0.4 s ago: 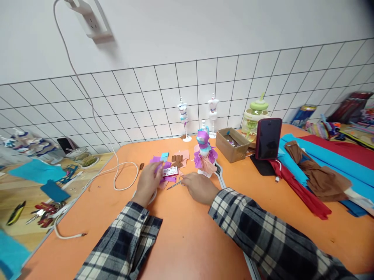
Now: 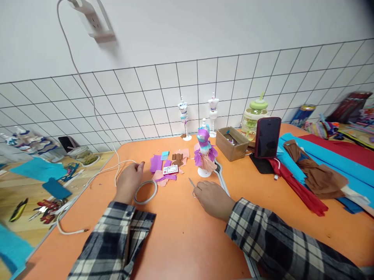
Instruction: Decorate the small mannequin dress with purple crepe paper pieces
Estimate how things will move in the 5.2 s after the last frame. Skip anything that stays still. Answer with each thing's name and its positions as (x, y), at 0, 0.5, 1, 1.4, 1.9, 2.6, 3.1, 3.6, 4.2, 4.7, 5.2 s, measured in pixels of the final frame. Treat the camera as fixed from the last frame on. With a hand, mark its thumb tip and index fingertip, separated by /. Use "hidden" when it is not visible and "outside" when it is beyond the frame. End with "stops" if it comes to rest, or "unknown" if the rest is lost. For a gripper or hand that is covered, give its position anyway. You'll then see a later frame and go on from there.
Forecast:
white tape roll: (146, 192) (150, 201) (172, 174) (184, 190) (192, 194) (198, 183) (192, 190) stops
small metal scissors: (193, 186) (199, 196) (204, 202) (206, 186) (209, 191) (216, 183) (212, 188) (212, 187) (211, 193) (212, 195) (214, 193)
left hand: (145, 165)/(143, 173) (147, 212)/(144, 216) (160, 163)/(161, 171) (175, 175)/(175, 180) (184, 179)/(181, 183) (193, 183)/(197, 183) (197, 183)/(196, 191) (200, 187)/(198, 196) (198, 187)/(196, 182) (198, 188)/(194, 185) (201, 194)/(195, 182)
right hand: (198, 195)/(198, 197) (204, 201)/(198, 197) (211, 201)/(205, 203) (206, 189)/(203, 188) (200, 192)/(202, 190) (206, 184)/(209, 183) (201, 190)/(206, 189) (202, 190)/(206, 188) (200, 197)/(205, 188) (197, 201)/(205, 191) (197, 199)/(205, 190)

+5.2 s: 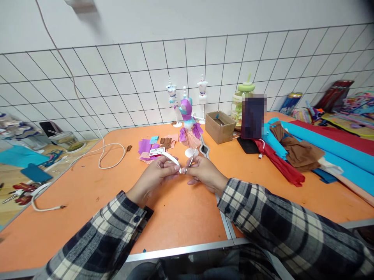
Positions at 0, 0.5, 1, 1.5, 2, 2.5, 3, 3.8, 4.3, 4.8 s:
small metal scissors: (191, 162) (184, 178) (183, 178) (184, 179) (184, 179) (184, 178) (185, 178) (184, 177) (184, 176) (183, 179)
left hand: (181, 168)/(178, 159) (177, 165)/(171, 158) (175, 162)/(170, 157) (178, 164)/(174, 160) (179, 164)/(175, 160) (178, 163)/(174, 158) (180, 166)/(174, 159) (178, 165)/(173, 160) (177, 162)/(172, 157) (179, 164)/(175, 157)
right hand: (177, 172)/(186, 166) (177, 187)/(180, 187) (175, 190)/(179, 192) (174, 188)/(178, 191) (174, 186)/(183, 191) (175, 186)/(186, 192) (176, 188)/(187, 192) (177, 186)/(187, 189) (173, 181)/(184, 193) (172, 187)/(186, 192)

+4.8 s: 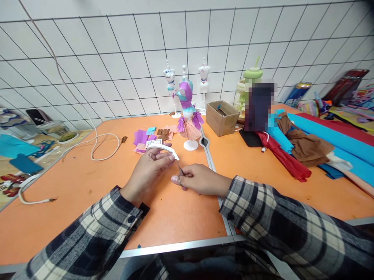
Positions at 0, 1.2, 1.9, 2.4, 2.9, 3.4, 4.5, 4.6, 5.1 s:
white tape roll: (162, 150) (163, 150) (162, 150) (163, 151) (162, 151) (162, 152) (152, 146) (156, 147) (161, 150)
small metal scissors: (181, 173) (182, 171) (182, 171) (182, 172) (182, 169) (182, 169) (187, 166) (188, 154) (188, 153)
left hand: (176, 157)/(172, 149) (177, 156)/(173, 147) (177, 157)/(172, 149) (177, 159)/(174, 147) (178, 158)/(174, 150) (179, 159)/(175, 149) (169, 153)/(164, 147) (173, 155)/(168, 147) (176, 152)/(175, 156)
right hand: (169, 181)/(184, 186) (171, 176)/(183, 184) (173, 181)/(187, 187) (169, 183)/(184, 188) (173, 179)/(188, 185) (173, 178)/(188, 185) (177, 167)/(183, 176) (180, 163)/(182, 163) (183, 166)/(186, 164)

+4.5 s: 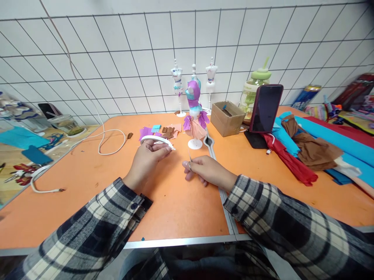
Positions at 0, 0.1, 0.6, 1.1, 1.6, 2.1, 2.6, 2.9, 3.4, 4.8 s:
white tape roll: (157, 142) (161, 144) (166, 147) (167, 148) (166, 147) (162, 145) (164, 147) stops
small metal scissors: (191, 164) (193, 152) (192, 151) (194, 154) (197, 153) (186, 172) stops
left hand: (173, 150)/(169, 144) (178, 152)/(173, 145) (181, 149)/(179, 154) (183, 163)/(178, 152) (180, 159)/(175, 148) (177, 155)/(172, 145) (178, 159)/(173, 147) (179, 159)/(175, 148) (180, 162)/(176, 150) (182, 161)/(175, 149)
right hand: (181, 164)/(186, 174) (184, 160)/(186, 161) (187, 163)/(190, 161) (184, 165)/(190, 161) (185, 160)/(188, 162) (177, 184)/(176, 179) (176, 183)/(177, 184) (175, 183)/(177, 186) (176, 181)/(183, 188) (178, 181)/(183, 186)

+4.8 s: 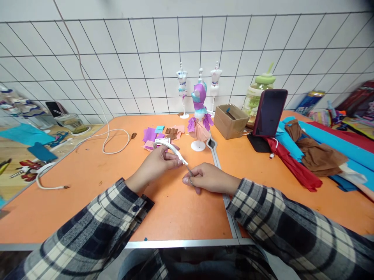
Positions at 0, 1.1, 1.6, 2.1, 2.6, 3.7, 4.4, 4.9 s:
small metal scissors: (191, 173) (191, 171) (191, 171) (191, 171) (190, 174) (192, 169) (194, 155) (199, 162)
left hand: (186, 163)/(179, 150) (186, 161)/(177, 149) (186, 163)/(179, 151) (185, 163)/(179, 151) (179, 157)/(174, 146) (183, 161)/(177, 150) (188, 166)/(184, 154) (182, 159)/(178, 146)
right hand: (181, 182)/(186, 187) (185, 179)/(188, 181) (183, 181)/(191, 182) (182, 181)/(187, 183) (182, 185)/(187, 194) (184, 176)/(186, 182) (194, 166)/(187, 155) (188, 165)/(185, 164)

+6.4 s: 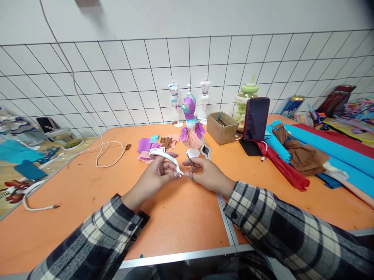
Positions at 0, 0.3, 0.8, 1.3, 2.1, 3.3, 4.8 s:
white tape roll: (165, 158) (169, 159) (161, 158) (167, 158) (167, 158) (167, 157) (157, 157)
small metal scissors: (191, 163) (189, 165) (190, 166) (191, 171) (198, 157) (194, 166) (190, 191)
left hand: (182, 174)/(178, 157) (187, 176)/(181, 160) (178, 163)/(176, 165) (182, 165)/(177, 164) (178, 162)/(175, 166) (187, 178)/(176, 156) (179, 176)/(171, 153)
right hand: (185, 175)/(183, 168) (184, 177)/(181, 171) (181, 178)/(182, 172) (183, 178)/(184, 178) (188, 163)/(195, 163) (182, 178)/(193, 172) (180, 202)/(186, 208)

